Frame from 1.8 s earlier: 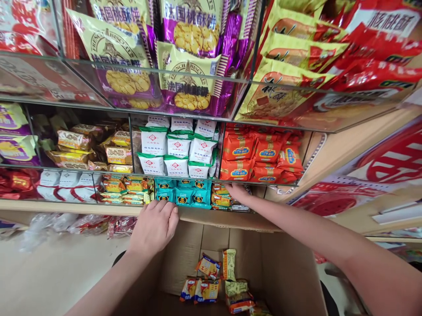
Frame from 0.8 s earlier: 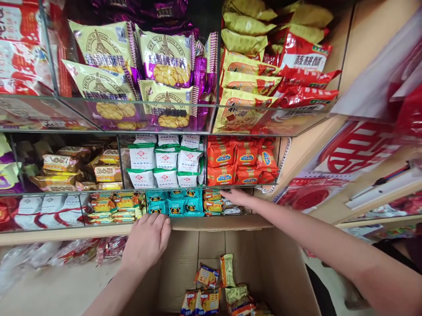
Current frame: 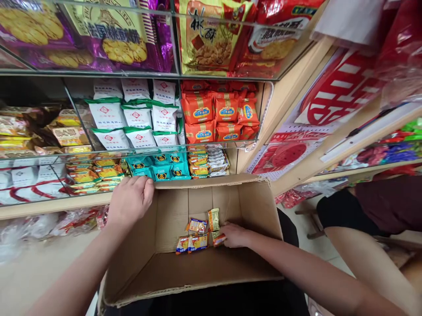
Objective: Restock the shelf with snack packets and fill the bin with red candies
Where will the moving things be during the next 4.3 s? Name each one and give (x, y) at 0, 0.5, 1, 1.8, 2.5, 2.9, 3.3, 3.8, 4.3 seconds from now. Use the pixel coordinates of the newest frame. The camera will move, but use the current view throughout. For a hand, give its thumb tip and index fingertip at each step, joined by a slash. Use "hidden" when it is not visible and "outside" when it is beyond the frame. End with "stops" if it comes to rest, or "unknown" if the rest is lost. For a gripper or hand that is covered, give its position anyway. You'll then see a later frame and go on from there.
yellow and green snack packet: (222, 239) (227, 239) (222, 237) (214, 224) (232, 163) (202, 155) (195, 157) (197, 156) (199, 156)
left hand: (153, 183)/(149, 192) (189, 228)/(202, 224) (216, 235)/(220, 226) (216, 226)/(215, 223) (168, 181)/(167, 170) (150, 174)/(153, 176) (150, 174)/(151, 178) stops
right hand: (226, 242)/(222, 239) (233, 252)/(229, 245) (223, 234)/(222, 235) (224, 231)/(221, 219) (236, 173)/(236, 165) (205, 160)/(205, 155) (201, 156)/(202, 152) (198, 160)/(201, 152) (201, 156)/(203, 152)

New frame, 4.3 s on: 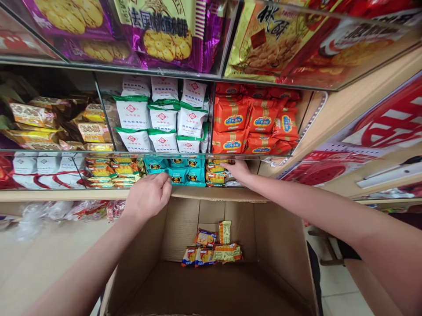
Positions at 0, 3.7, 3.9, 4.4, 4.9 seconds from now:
blue and orange cracker packet: (206, 238) (206, 238) (206, 237) (205, 234) (224, 237)
right hand: (221, 163)/(222, 159) (244, 256)/(241, 262) (213, 240)/(211, 235) (203, 248)/(206, 239) (244, 226)/(242, 233)

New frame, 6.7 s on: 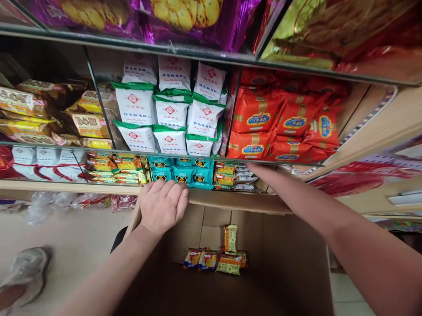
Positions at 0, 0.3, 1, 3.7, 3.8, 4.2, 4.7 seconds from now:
left hand: (186, 193)/(184, 191) (187, 193)/(183, 193) (186, 194)/(180, 196) (175, 191)/(167, 200) (175, 191)/(167, 200) (173, 192)/(166, 199) (172, 195)/(167, 202)

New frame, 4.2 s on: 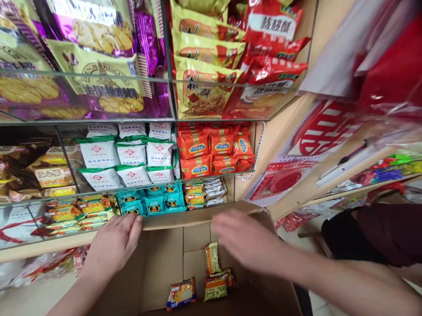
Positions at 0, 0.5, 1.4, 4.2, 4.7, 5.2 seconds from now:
pale yellow and orange snack packet: (212, 258) (210, 261) (203, 263) hidden hidden hidden
left hand: (142, 223)/(137, 232) (141, 225)/(137, 234) (193, 276)/(192, 255) (137, 221)/(137, 231) (137, 222)/(133, 234) (136, 225)/(134, 235)
right hand: (223, 242)/(212, 235) (220, 257)/(209, 249) (221, 265)/(213, 249) (202, 181)/(203, 178) (218, 202)/(214, 194) (217, 296)/(211, 277)

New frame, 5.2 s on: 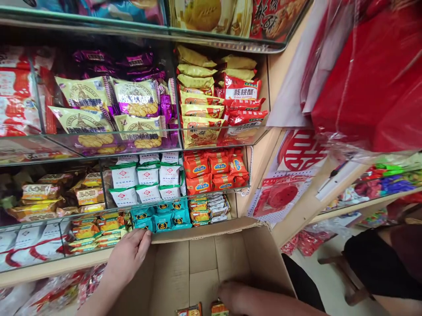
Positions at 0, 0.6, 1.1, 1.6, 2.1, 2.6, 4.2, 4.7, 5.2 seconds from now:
pale yellow and orange snack packet: (220, 309) (213, 290) (201, 310) outside outside (173, 287) (155, 255) stops
blue and orange cracker packet: hidden (227, 307) (217, 269) (218, 271) (212, 274) (224, 214) hidden hidden hidden
left hand: (150, 237)/(148, 246) (201, 291)/(200, 267) (198, 268)/(199, 259) (206, 272)/(205, 269) (196, 280)/(197, 279) (178, 265)/(181, 245) (159, 224)/(159, 222) stops
right hand: outside/(220, 301) (221, 298)/(217, 285) (230, 278)/(220, 268) (234, 258)/(224, 256) (225, 274)/(219, 262) (229, 223)/(228, 210) (213, 200)/(216, 197) unknown

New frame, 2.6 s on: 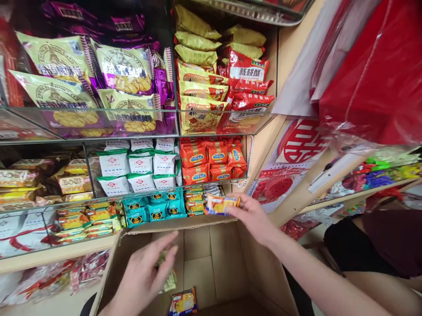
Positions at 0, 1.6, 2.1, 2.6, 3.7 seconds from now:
pale yellow and orange snack packet: (167, 276) (149, 242) (150, 243) (151, 241) (148, 248)
left hand: (173, 254)/(176, 235) (152, 215)/(153, 213) (154, 213)/(154, 212) (153, 214)/(154, 212) (153, 215)/(154, 217)
right hand: (226, 213)/(225, 201) (209, 191)/(212, 189) unknown

